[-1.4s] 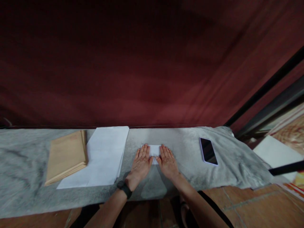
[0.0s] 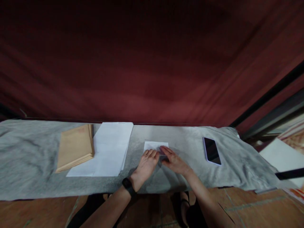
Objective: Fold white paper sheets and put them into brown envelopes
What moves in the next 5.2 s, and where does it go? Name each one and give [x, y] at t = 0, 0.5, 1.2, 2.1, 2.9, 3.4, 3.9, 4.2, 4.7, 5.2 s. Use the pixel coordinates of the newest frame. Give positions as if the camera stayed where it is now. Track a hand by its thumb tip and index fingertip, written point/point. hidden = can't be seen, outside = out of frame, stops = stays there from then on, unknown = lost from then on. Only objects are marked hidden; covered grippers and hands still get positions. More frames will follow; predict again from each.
folded white paper sheet: [156, 149] [152, 140] [155, 152] stops
left hand: [155, 158]/[158, 157] [151, 147]/[148, 147] [144, 152]/[145, 144] [157, 158]/[158, 148] [151, 155]/[146, 144] [156, 160]/[157, 150] [155, 161]/[156, 150] [154, 159]/[150, 147] [153, 165]/[150, 149] [146, 160]/[152, 154]
right hand: [163, 161]/[160, 147] [161, 151]/[159, 148] [165, 153]/[163, 155] [167, 152]/[167, 148] [159, 156]/[162, 147] [162, 156]/[165, 147] [157, 158]/[158, 148] [160, 156]/[162, 146] [164, 154]/[165, 145] [172, 154]/[165, 147]

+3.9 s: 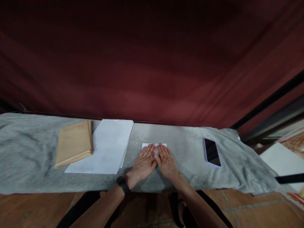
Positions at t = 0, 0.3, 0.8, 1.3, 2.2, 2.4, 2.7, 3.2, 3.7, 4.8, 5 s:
left hand: [154, 160]/[156, 149] [154, 158]/[150, 145] [153, 164]/[150, 148] [145, 158]/[152, 153] [148, 150]/[146, 139] [146, 154]/[148, 140] [144, 155]/[145, 147] [154, 157]/[155, 147] [151, 153]/[147, 143] [152, 158]/[150, 147] [150, 157]/[147, 146]
right hand: [156, 157]/[157, 147] [159, 155]/[162, 145] [164, 153]/[165, 145] [172, 154]/[165, 147] [167, 150]/[165, 147] [168, 150]/[166, 145] [166, 151]/[167, 145] [157, 154]/[156, 147] [158, 154]/[162, 145] [158, 162]/[159, 151] [161, 161]/[162, 150]

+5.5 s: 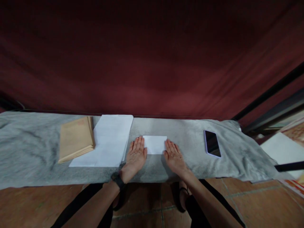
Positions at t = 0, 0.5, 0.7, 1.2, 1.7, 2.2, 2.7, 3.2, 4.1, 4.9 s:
left hand: [144, 149]/[142, 139] [154, 151]/[156, 140] [154, 150]/[155, 139] [155, 148]/[152, 139] [152, 148]/[147, 138] [146, 151]/[142, 141] [153, 149]/[154, 139] [147, 142]/[150, 135] [149, 150]/[153, 152] [151, 152]/[154, 143]
right hand: [166, 152]/[166, 143] [158, 151]/[158, 142] [158, 149]/[160, 140] [160, 147]/[162, 139] [161, 147]/[164, 139] [171, 149]/[171, 141] [157, 149]/[157, 141] [165, 144]/[163, 137] [171, 146]/[163, 144] [154, 149]/[153, 141]

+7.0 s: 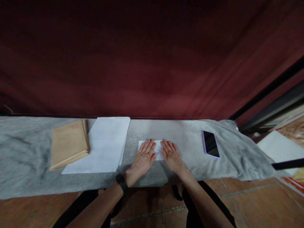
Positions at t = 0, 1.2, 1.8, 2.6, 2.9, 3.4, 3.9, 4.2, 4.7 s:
left hand: [156, 155]/[156, 145] [148, 153]/[146, 142] [150, 158]/[151, 146] [156, 171]/[158, 154] [156, 178]/[160, 160] [158, 183]/[160, 163] [154, 187]/[159, 165] [145, 163]/[147, 152] [144, 147]/[145, 141]
right hand: [163, 151]/[161, 143] [159, 150]/[159, 142] [153, 157]/[153, 146] [161, 151]/[161, 141] [163, 150]/[162, 141] [151, 155]/[147, 149] [157, 149]/[156, 141] [163, 147]/[161, 141] [163, 146]/[161, 141]

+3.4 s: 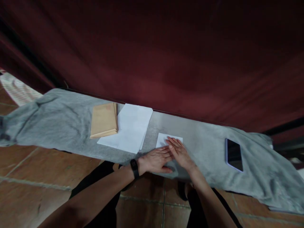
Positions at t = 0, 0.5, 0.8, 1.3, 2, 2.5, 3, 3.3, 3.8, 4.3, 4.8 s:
folded white paper sheet: [170, 144] [168, 144] [170, 144] [170, 145] [176, 142] [172, 146] stops
left hand: [173, 174]/[177, 157] [170, 177]/[176, 159] [162, 153]/[165, 144] [162, 139]/[164, 133] [165, 147]/[168, 149] [163, 153]/[169, 151] [171, 155]/[172, 143] [172, 159]/[171, 144] [168, 155]/[170, 145] [167, 152]/[170, 143] [168, 150]/[171, 139]
right hand: [170, 147]/[165, 141] [175, 144]/[174, 136] [181, 143]/[179, 137] [181, 143]/[179, 137] [188, 147]/[184, 147] [188, 150]/[180, 146] [172, 150]/[174, 140] [176, 150]/[180, 139] [183, 146]/[182, 138] [183, 143]/[178, 138] [171, 150]/[172, 140]

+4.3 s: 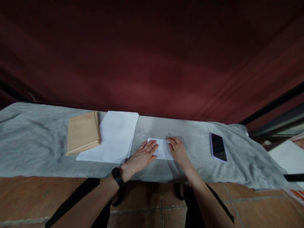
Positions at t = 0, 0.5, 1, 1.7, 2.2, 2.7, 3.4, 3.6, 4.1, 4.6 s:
left hand: [156, 157]/[158, 146] [157, 154]/[159, 143] [155, 151]/[151, 139] [164, 156]/[167, 147] [163, 150]/[167, 143] [168, 165]/[171, 155] [163, 177]/[168, 161] [161, 175]/[164, 158] [154, 157]/[154, 144] [153, 152]/[151, 141]
right hand: [171, 144]/[167, 139] [159, 154]/[160, 143] [165, 154]/[170, 143] [157, 170]/[158, 156] [157, 178]/[156, 163] [168, 154]/[166, 145] [170, 150]/[170, 141] [169, 150]/[170, 141] [163, 155]/[164, 143] [166, 160]/[168, 148]

